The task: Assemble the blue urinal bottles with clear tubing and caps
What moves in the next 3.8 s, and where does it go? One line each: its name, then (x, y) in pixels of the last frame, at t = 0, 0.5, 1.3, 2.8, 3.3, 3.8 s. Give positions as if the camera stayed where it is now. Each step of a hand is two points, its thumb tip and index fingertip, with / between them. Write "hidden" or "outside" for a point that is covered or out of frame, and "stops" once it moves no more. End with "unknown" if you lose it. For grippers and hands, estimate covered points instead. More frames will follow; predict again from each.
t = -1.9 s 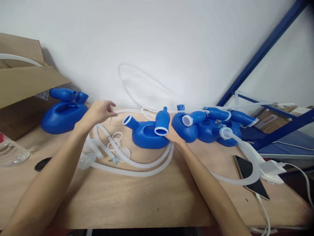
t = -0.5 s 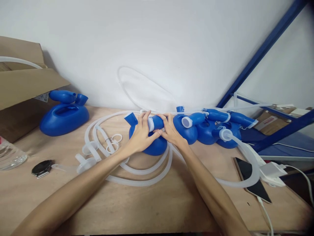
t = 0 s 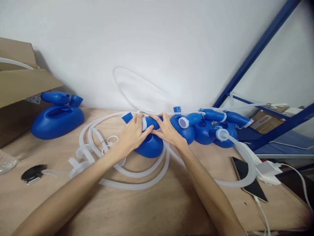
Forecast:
blue funnel receiver with handle: (152, 123) (143, 124) (148, 141) (155, 120) (156, 117) (155, 117)
translucent white cap with strap: (144, 123) (130, 124) (130, 133) (139, 123) (139, 122) (137, 125)
left hand: (152, 126)/(145, 116) (142, 124)/(135, 118) (142, 114)/(154, 112) (148, 123)/(148, 125) (148, 126)/(158, 125) (150, 130)/(158, 124)
right hand: (149, 129)/(149, 115) (148, 133)/(161, 107) (151, 154)/(138, 127) (154, 134)/(156, 119) (160, 129)/(162, 127) (163, 133)/(165, 137)

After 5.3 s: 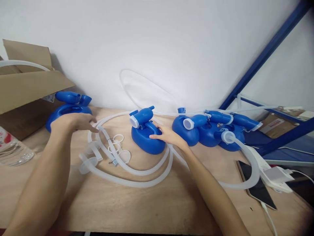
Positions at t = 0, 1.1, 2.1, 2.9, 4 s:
clear corrugated tube with cap connector: (105, 120) (108, 116) (106, 100) (101, 102) (88, 110)
left hand: (101, 128)/(98, 124) (104, 108)/(98, 105) (127, 111)/(128, 108) (131, 115)/(130, 122) (131, 122)/(133, 115)

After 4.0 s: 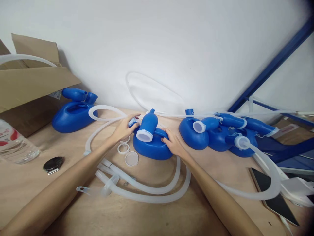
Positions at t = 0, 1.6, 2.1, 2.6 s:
left hand: (139, 123)/(141, 115) (142, 126)/(142, 125) (142, 125)/(139, 127) (142, 126)/(141, 128)

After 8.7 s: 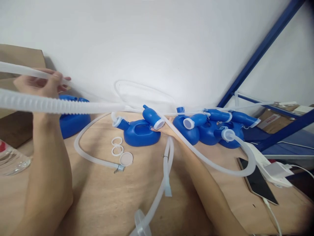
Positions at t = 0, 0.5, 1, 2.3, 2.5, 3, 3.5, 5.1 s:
clear corrugated tube with cap connector: hidden hidden (39, 107) (50, 102) (58, 108) (64, 110) (63, 125) (64, 120)
clear corrugated tube with cap connector: (162, 187) (161, 179) hidden (155, 168) (176, 166) stops

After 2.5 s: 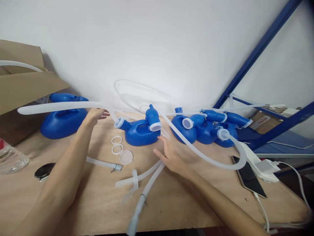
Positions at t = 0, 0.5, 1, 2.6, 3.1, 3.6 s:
blue funnel receiver with handle: (153, 118) (153, 118) (153, 118) hidden (138, 122) hidden
translucent white cap with strap: (155, 127) (155, 127) hidden hidden (126, 104) hidden
clear corrugated tube with cap connector: (59, 106) (67, 108) (67, 124) (69, 118) (71, 121) (67, 125)
left hand: (110, 107)/(110, 108) (111, 112)/(111, 114) (114, 122)/(109, 122) unknown
right hand: (156, 150)/(157, 138) (147, 170)/(140, 169) (149, 124)/(139, 115) (151, 115)/(150, 116) (157, 118)/(150, 116) (148, 118)/(153, 126)

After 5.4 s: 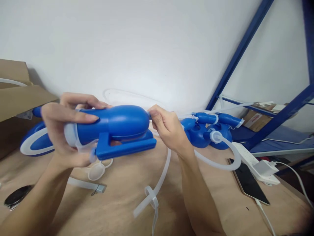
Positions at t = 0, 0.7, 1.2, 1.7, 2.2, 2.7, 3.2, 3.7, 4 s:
blue funnel receiver with handle: (113, 126) (80, 106) (82, 102) (88, 112) (83, 113) (90, 112) (95, 119) (97, 114) (99, 113)
translucent white cap with strap: (72, 134) (29, 108) (38, 103) (49, 111) (32, 113) (46, 112) (47, 121) (56, 115) (60, 115)
clear corrugated tube with cap connector: (32, 141) (70, 136) (71, 134) (65, 138) (57, 143) (11, 149) (3, 151) (11, 149) (14, 148)
left hand: (107, 150)/(91, 116) (93, 128)/(54, 94) (95, 123)/(57, 88) (90, 129)/(71, 97) (81, 136)/(64, 101) (88, 135)/(72, 99) (101, 142)/(73, 105) (101, 136)/(78, 103) (99, 131)/(82, 104)
right hand: (150, 108)/(146, 123) (146, 121)/(152, 113) (146, 107)/(156, 97) (140, 111)/(138, 103) (136, 123)/(132, 105) (139, 118)/(134, 105) (134, 117)/(130, 105) (134, 112)/(135, 101) (136, 111)/(137, 100)

